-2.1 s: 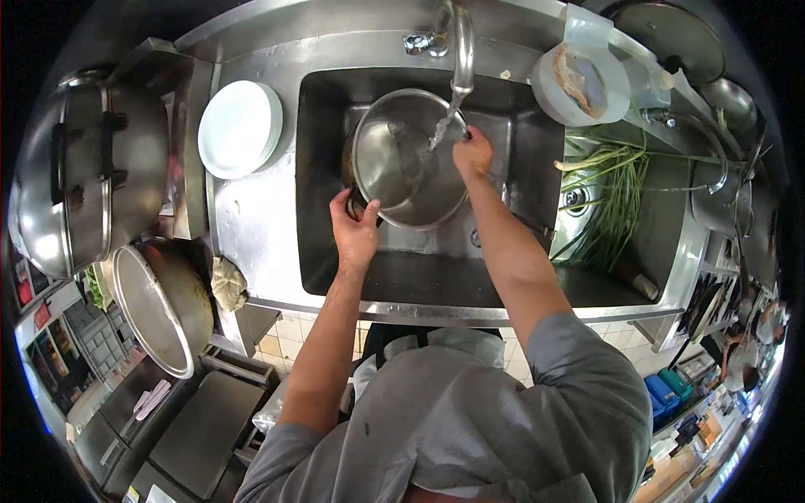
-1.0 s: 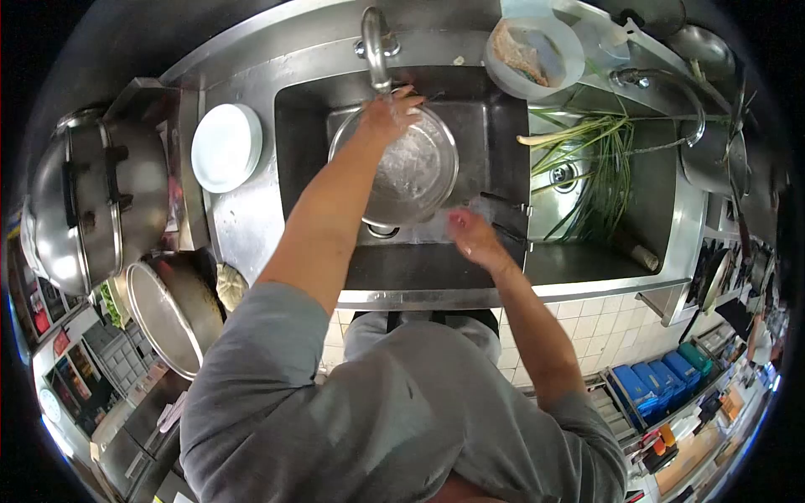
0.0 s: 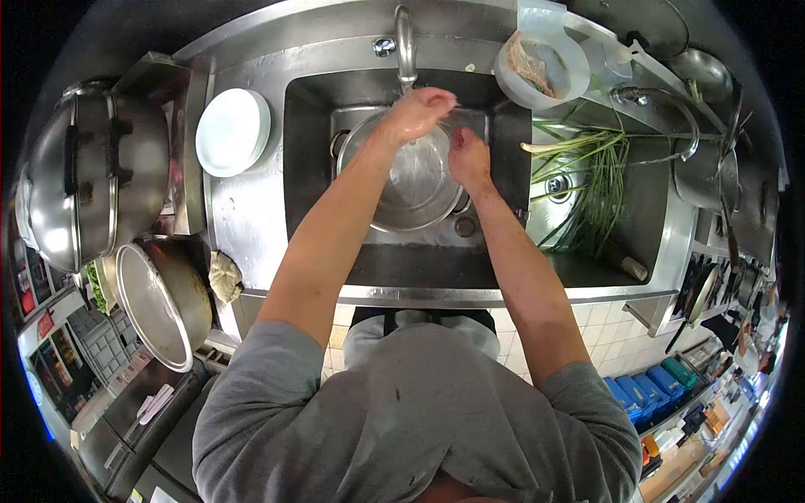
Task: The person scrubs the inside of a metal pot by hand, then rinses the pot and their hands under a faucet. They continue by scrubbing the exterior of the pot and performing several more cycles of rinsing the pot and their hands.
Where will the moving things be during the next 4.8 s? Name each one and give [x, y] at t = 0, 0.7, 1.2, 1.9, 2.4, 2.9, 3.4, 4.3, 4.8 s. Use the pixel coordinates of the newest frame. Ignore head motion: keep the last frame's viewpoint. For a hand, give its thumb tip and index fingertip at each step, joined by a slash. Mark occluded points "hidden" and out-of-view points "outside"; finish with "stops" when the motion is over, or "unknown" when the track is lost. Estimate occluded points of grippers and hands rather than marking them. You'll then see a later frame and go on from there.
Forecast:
two-handled steel pot: [405, 174] [404, 189] [442, 193] [400, 198] [385, 166] [387, 166] [395, 163] [400, 149] [427, 177]
left hand: [446, 98]/[447, 93] [343, 182]/[324, 173] [399, 144]/[383, 138] [449, 184]/[441, 162] [359, 203]/[334, 189] [343, 149]/[324, 137] [365, 204]/[335, 183] [346, 160]/[334, 159] [394, 129]/[394, 120]
right hand: [452, 133]/[457, 130] [388, 97]/[390, 115] [446, 220]/[441, 228] [412, 224]/[413, 233] [420, 121]/[420, 125] [396, 86]/[381, 98] [399, 90]/[389, 96] [446, 126]/[458, 103] [470, 170]/[489, 147]

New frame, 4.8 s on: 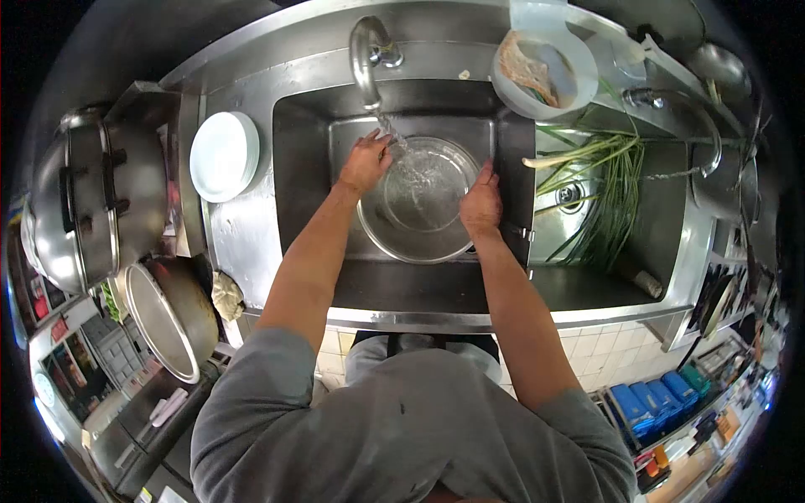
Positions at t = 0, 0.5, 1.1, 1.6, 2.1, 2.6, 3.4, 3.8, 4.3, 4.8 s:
two-handled steel pot: [420, 199] [425, 198] [425, 198] [424, 194] [424, 196] [433, 199] [410, 180] [408, 190] stops
left hand: [388, 145]/[388, 134] [393, 148]/[388, 139] [399, 143]/[389, 138] [407, 135]/[409, 128] [428, 147]/[435, 119] [449, 145]/[461, 119] [370, 158]/[363, 128] [389, 139]/[384, 113] [356, 193]/[345, 191] [356, 191]/[347, 190]
right hand: [471, 186]/[491, 159] [478, 188]/[487, 167] [478, 188]/[488, 169] [478, 187]/[488, 172] [476, 188]/[489, 173] [482, 169]/[480, 172] [459, 150]/[461, 142] [427, 131]/[420, 122] [335, 139]/[345, 133] [305, 135]/[317, 146]

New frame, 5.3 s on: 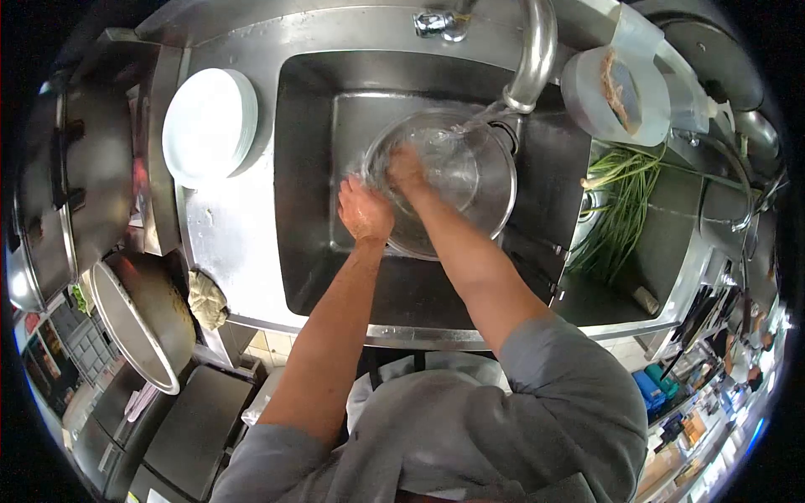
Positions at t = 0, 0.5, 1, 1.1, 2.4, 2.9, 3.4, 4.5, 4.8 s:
two-handled steel pot: [440, 184] [441, 181] [444, 177] [443, 177] [444, 178] [442, 176] [442, 176] [445, 162] [463, 173]
brown scouring pad: [614, 91] [614, 91] [614, 91] [614, 91] [657, 87] [444, 140] [449, 157] [433, 183] [601, 132]
left hand: [372, 184]/[358, 177] [374, 181]/[359, 171] [377, 178]/[362, 168] [376, 176]/[361, 166] [376, 177]/[362, 169] [376, 177]/[364, 167] [376, 175]/[366, 163] [379, 165]/[364, 150] [467, 100]/[462, 80]
right hand: [390, 170]/[396, 160] [435, 186]/[445, 159] [436, 189]/[437, 158] [438, 170]/[444, 146] [680, 90]/[670, 78] [440, 154]/[432, 138] [437, 179]/[437, 159] [452, 190]/[451, 182] [648, 181]/[644, 184]

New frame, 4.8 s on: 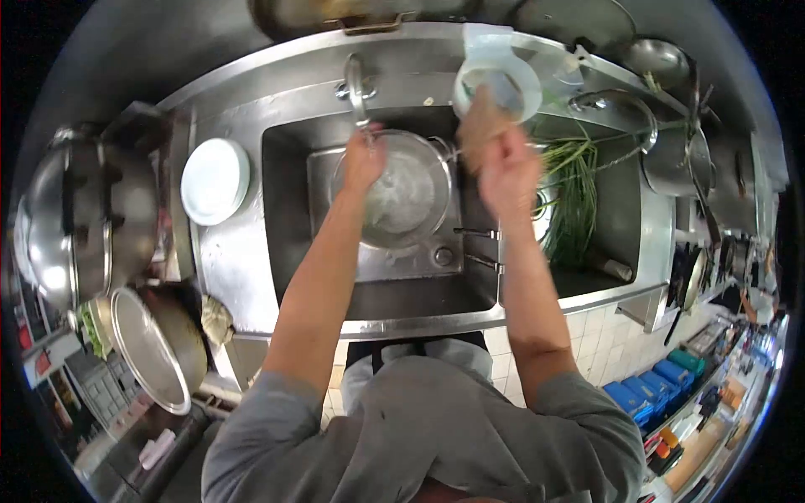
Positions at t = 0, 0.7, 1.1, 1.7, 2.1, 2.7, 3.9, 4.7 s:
two-handled steel pot: [392, 189] [388, 193] [345, 229] [337, 211] [364, 209] [369, 218] stops
brown scouring pad: [484, 126] [496, 92] stops
left hand: [382, 136]/[378, 123] [342, 220]/[343, 224] [363, 172]/[377, 163] [351, 174]/[361, 174] [338, 249]/[342, 249] [314, 253]/[313, 247] [402, 124]/[403, 118] [404, 162]/[397, 158]
right hand: [494, 137]/[496, 141] [334, 118]/[328, 121] [423, 246]/[423, 242] [405, 254]/[397, 256] [404, 148]/[400, 143] [313, 102]/[327, 116] [362, 104]/[342, 114] [346, 116]/[330, 133]

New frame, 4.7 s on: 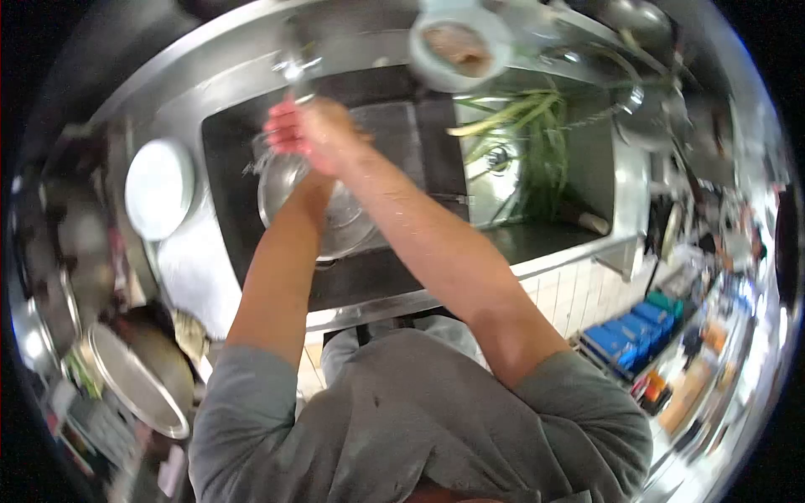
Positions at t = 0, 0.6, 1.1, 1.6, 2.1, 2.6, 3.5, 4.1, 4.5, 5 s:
two-handled steel pot: [321, 201] [321, 201] [332, 191] [354, 168] [291, 213] [318, 179] [358, 191] [358, 191] [347, 180] [361, 185]
left hand: [358, 131]/[350, 127] [321, 107]/[310, 104] [291, 168]/[281, 152] [302, 141]/[299, 146] [416, 184]/[414, 179] [323, 241]/[315, 242] [338, 69]/[366, 58] [323, 70]/[334, 62] [292, 116]/[312, 127] [361, 218]/[362, 222]
right hand: [286, 91]/[270, 114] [293, 109]/[299, 119] [387, 222]/[413, 192] [395, 204]/[399, 200] [332, 245]/[330, 249] [361, 137]/[368, 131] [353, 85]/[348, 65] [305, 121]/[304, 89] [381, 219]/[405, 190] [409, 185]/[411, 173]

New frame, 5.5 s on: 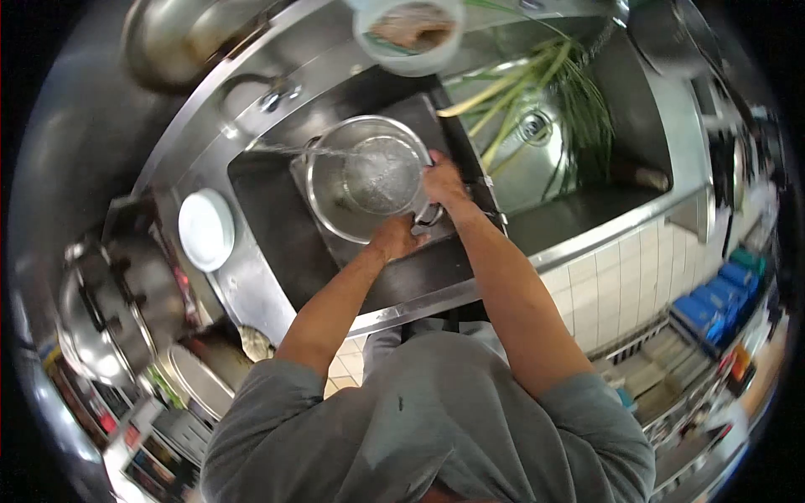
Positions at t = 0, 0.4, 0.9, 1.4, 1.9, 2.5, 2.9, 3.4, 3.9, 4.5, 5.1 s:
two-handled steel pot: [369, 179] [358, 190] [338, 253] [340, 204] [361, 175] [363, 176] [365, 171] [371, 170] [372, 180] [375, 185] [379, 187]
left hand: [430, 231]/[417, 212] [340, 129]/[348, 129] [333, 251]/[337, 248] [337, 247]/[319, 244] [308, 188]/[285, 173] [321, 210]/[305, 203] [324, 166]/[320, 179] [338, 169]/[321, 165] [336, 171]/[321, 174] [338, 179]/[321, 179] [336, 185]/[317, 182]
right hand: [424, 166]/[426, 152] [364, 131]/[363, 127] [304, 145]/[312, 152] [289, 131]/[286, 143] [413, 185]/[435, 159] [413, 185]/[420, 191] [389, 210]/[416, 196] [393, 213]/[414, 202] [385, 232]/[409, 221] [394, 238]/[412, 226] [393, 246]/[410, 232]

